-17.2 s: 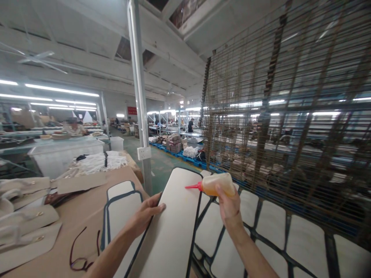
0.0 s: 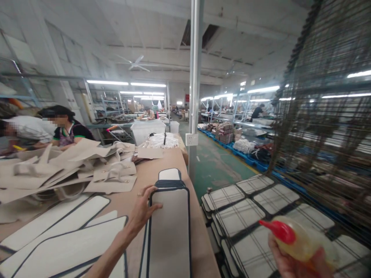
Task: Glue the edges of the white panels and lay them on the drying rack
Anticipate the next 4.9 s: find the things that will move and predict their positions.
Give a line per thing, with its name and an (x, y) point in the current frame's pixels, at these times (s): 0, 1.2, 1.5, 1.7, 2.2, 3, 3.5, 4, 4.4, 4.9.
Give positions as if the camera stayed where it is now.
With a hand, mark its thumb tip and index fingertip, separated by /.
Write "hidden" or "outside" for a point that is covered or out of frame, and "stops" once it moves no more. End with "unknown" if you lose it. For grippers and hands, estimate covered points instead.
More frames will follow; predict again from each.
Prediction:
glue squeeze bottle with red nozzle: (303, 242) outside outside outside outside outside outside outside (320, 259) (324, 248)
white panel with dark edging: (170, 234) outside outside hidden hidden outside hidden hidden hidden outside
left hand: (161, 200)/(158, 190) outside outside unknown

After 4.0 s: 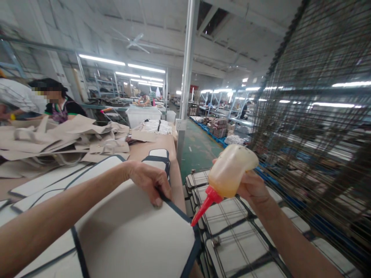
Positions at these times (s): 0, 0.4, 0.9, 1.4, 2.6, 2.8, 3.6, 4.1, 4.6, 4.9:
glue squeeze bottle with red nozzle: (228, 174) (219, 171) (225, 169) (235, 174) (233, 189) (233, 192) (240, 195) (243, 196) (247, 197) (250, 200)
white panel with dark edging: (129, 232) (123, 226) (121, 220) hidden (121, 213) (121, 212) (122, 210) (141, 207) (149, 207) (155, 207)
left hand: (163, 211)/(172, 220) (157, 205)/(164, 217) (152, 197)/(163, 203) unknown
right hand: (238, 174)/(225, 155) (227, 168)/(217, 152) (231, 170)/(227, 150) (239, 177)/(240, 156) (237, 193)/(234, 171) (237, 197)/(234, 175) (239, 198)/(248, 179) (244, 198)/(258, 187) (248, 199)/(258, 195) (251, 201)/(261, 193)

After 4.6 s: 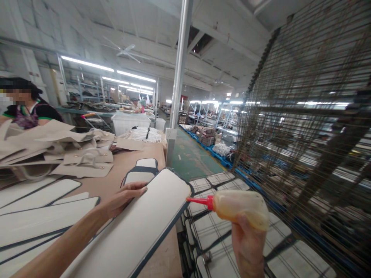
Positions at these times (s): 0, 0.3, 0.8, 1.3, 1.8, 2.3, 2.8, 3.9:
glue squeeze bottle with red nozzle: (237, 207) (239, 210) (236, 212) (235, 213) (236, 215) (242, 219) (252, 229) (303, 267)
white panel with dark edging: (134, 226) (142, 226) (147, 226) (153, 222) (157, 216) (163, 211) (171, 204) (191, 189)
left hand: (150, 191)/(155, 187) (156, 190)/(159, 186) (160, 186)/(162, 185) (166, 179)/(165, 180) (168, 173)/(170, 172) (173, 168)/(174, 168) (178, 165)/(179, 165) (187, 162)/(187, 162)
right hand: (237, 210)/(246, 205) (240, 211)/(248, 203) (236, 215)/(245, 201) (234, 217)/(243, 201) (237, 219)/(247, 197) (244, 223)/(251, 202) (254, 233)/(255, 208) (309, 275)/(317, 255)

